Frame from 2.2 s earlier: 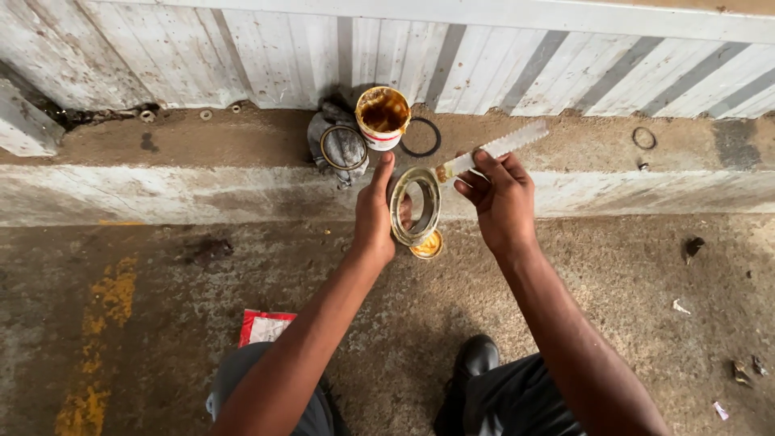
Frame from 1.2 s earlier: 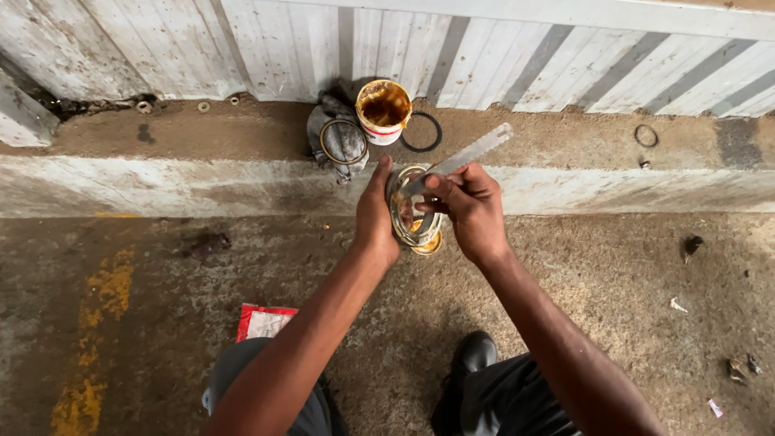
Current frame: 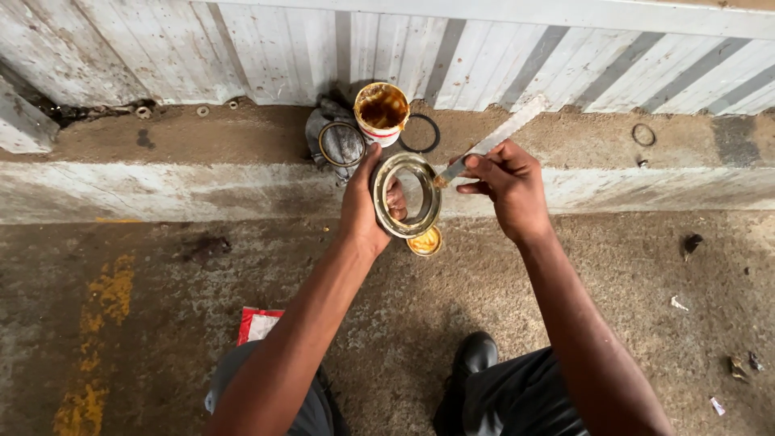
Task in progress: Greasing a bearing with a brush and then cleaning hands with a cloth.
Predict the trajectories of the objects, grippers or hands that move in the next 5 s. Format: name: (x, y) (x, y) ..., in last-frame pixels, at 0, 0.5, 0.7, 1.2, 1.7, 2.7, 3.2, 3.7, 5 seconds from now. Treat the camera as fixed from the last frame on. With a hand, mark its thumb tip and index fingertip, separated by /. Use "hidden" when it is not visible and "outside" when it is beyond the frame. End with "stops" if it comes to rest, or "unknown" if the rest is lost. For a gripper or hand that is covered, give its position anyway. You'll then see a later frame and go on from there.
steel ball bearing: (406, 195) (389, 179) (380, 177) (418, 202) (409, 200) (461, 192) (446, 187) (458, 193) (419, 200)
flat metal blade: (490, 142) (462, 154) (444, 166) (487, 156) (465, 176) (497, 156) (500, 156) (499, 165) (490, 164)
left hand: (374, 147)/(382, 180) (347, 144)/(368, 170) (337, 142)/(358, 162) (401, 151)/(402, 184) (394, 149)/(393, 179) (449, 181)/(452, 197) (420, 171)/(425, 149) (448, 241)/(472, 179) (387, 153)/(394, 189)
right hand: (475, 159)/(478, 163) (450, 173)/(451, 180) (433, 184)/(430, 187) (476, 168)/(470, 172) (461, 200)/(451, 194) (498, 164)/(477, 159) (492, 162)/(482, 157) (494, 170)/(481, 162) (465, 171)/(462, 167)

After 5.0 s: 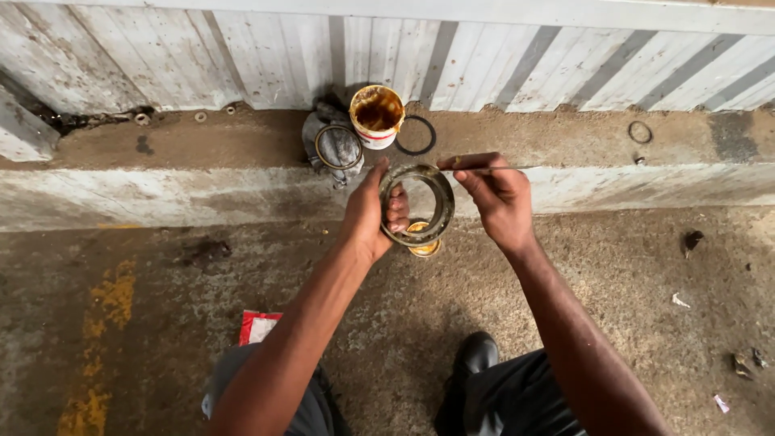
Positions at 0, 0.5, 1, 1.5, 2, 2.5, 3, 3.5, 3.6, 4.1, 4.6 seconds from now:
steel ball bearing: (415, 205) (374, 178) (376, 177) (372, 169) (377, 172) (413, 200) (390, 189) (358, 175) (357, 174) (371, 187) (390, 195)
flat metal blade: (484, 168) (454, 198) (451, 182) (454, 200) (432, 232) (464, 185) (422, 250) (472, 183) (469, 179) (459, 157) (452, 151)
left hand: (383, 159)/(390, 194) (326, 155)/(346, 178) (324, 161)/(352, 179) (322, 154)/(348, 175) (331, 155)/(359, 175) (382, 163)/(408, 175) (346, 166)/(375, 170) (309, 155)/(334, 164) (310, 153)/(335, 162) (333, 160)/(353, 168) (360, 162)/(380, 178)
right hand: (459, 176)/(456, 171) (441, 200)/(435, 199) (439, 189)/(440, 192) (436, 187)/(437, 192) (407, 210)/(410, 215) (443, 182)/(444, 185) (402, 237)/(400, 229) (455, 186)/(452, 189) (454, 186)/(445, 181) (451, 162)/(450, 165) (458, 154)/(461, 161)

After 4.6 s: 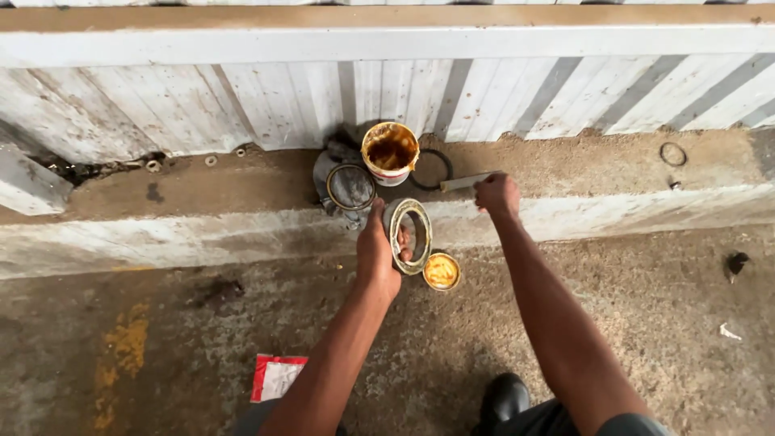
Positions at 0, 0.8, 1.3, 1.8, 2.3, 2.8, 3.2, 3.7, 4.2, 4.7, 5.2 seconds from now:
steel ball bearing: (408, 236) (423, 247) (421, 245) (407, 211) (428, 242) (462, 277) (458, 249) (462, 222) (471, 228) (457, 267) (445, 221)
flat metal blade: (470, 180) (471, 202) stops
left hand: (376, 203)/(397, 219) (414, 203)/(423, 227) (406, 200)/(406, 230) (372, 183)/(385, 208) (373, 232)/(409, 243) (467, 205)/(461, 227) (444, 184)/(443, 215) (406, 192)/(436, 214) (431, 192)/(457, 222) (468, 226)/(448, 250) (412, 190)/(419, 209)
right hand: (476, 183)/(479, 190) (442, 218)/(437, 213) (436, 212)/(434, 211) (443, 202)/(440, 198) (480, 242)/(462, 236) (481, 259)/(480, 245) (474, 236)/(479, 228) (511, 221)/(498, 218) (517, 229)/(499, 223) (488, 249)/(478, 243) (482, 234)/(469, 230)

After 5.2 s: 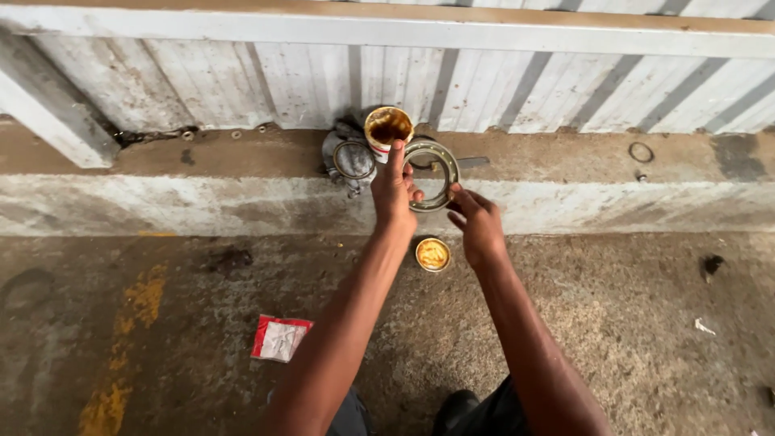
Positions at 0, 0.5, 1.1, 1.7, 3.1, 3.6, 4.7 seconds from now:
steel ball bearing: (426, 176) (411, 198) (409, 201) (426, 210) (350, 201) (348, 198) (361, 204)
left hand: (397, 144)/(404, 164) (398, 165)/(398, 187) (396, 169)/(396, 190) (404, 173)/(416, 210) (319, 181)/(332, 202) (321, 178)/(335, 201) (338, 181)/(350, 202)
right hand: (458, 188)/(449, 190) (446, 194)/(438, 192) (442, 197)/(436, 200) (460, 199)/(451, 201) (421, 127)/(411, 139) (391, 179)/(384, 151) (411, 140)/(429, 156)

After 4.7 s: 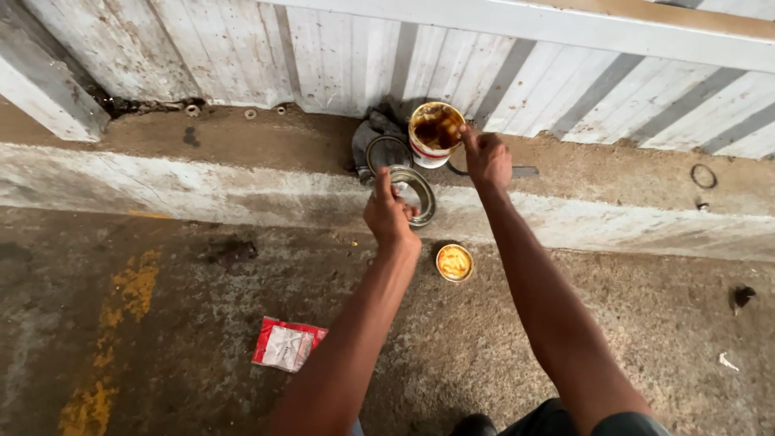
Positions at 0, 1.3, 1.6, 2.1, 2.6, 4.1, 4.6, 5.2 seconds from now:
steel ball bearing: (406, 197) (404, 194) (403, 191) (402, 193) (402, 195) (475, 217) (476, 203) (470, 224)
left hand: (383, 169)/(393, 193) (383, 164)/(393, 188) (383, 162)/(394, 187) (380, 162)/(392, 188) (385, 164)/(393, 187) (433, 166)/(457, 203) (426, 168)/(465, 193) (445, 164)/(445, 206)
right hand: (461, 127)/(475, 145) (459, 170)/(452, 134) (450, 189)/(439, 147) (448, 182)/(440, 157) (454, 163)/(445, 148) (506, 199)/(498, 195) (512, 211)/(498, 212) (476, 222)/(481, 207)

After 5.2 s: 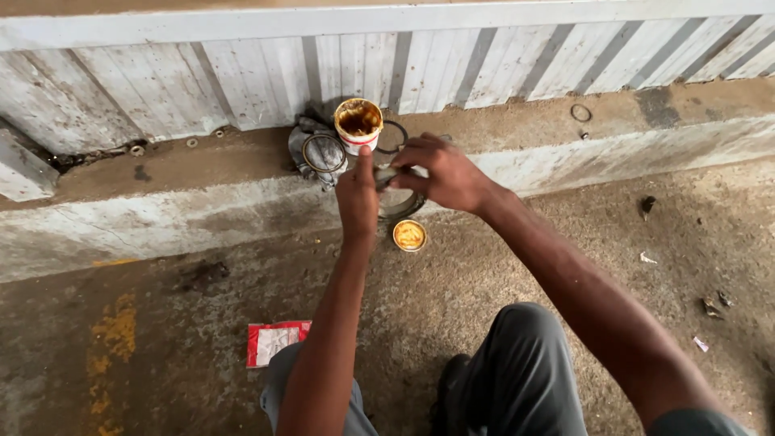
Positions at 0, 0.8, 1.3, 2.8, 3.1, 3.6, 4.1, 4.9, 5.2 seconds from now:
steel ball bearing: (395, 194) (394, 176) (390, 183) (374, 173) (355, 170) (359, 187) (378, 207) (443, 149) (440, 149)
left hand: (364, 150)/(374, 188) (344, 146)/(377, 162) (338, 147)/(369, 168) (318, 158)/(348, 182) (299, 162)/(331, 184) (325, 164)/(351, 177) (353, 169)/(359, 187) (380, 181)/(383, 185) (377, 186)/(380, 187)
right hand: (395, 188)/(397, 176) (428, 177)/(423, 175) (402, 175)/(401, 164) (395, 203)/(386, 204) (471, 173)/(431, 180) (446, 158)/(423, 169) (403, 196)/(395, 195) (457, 160)/(454, 162) (449, 160)/(449, 165)

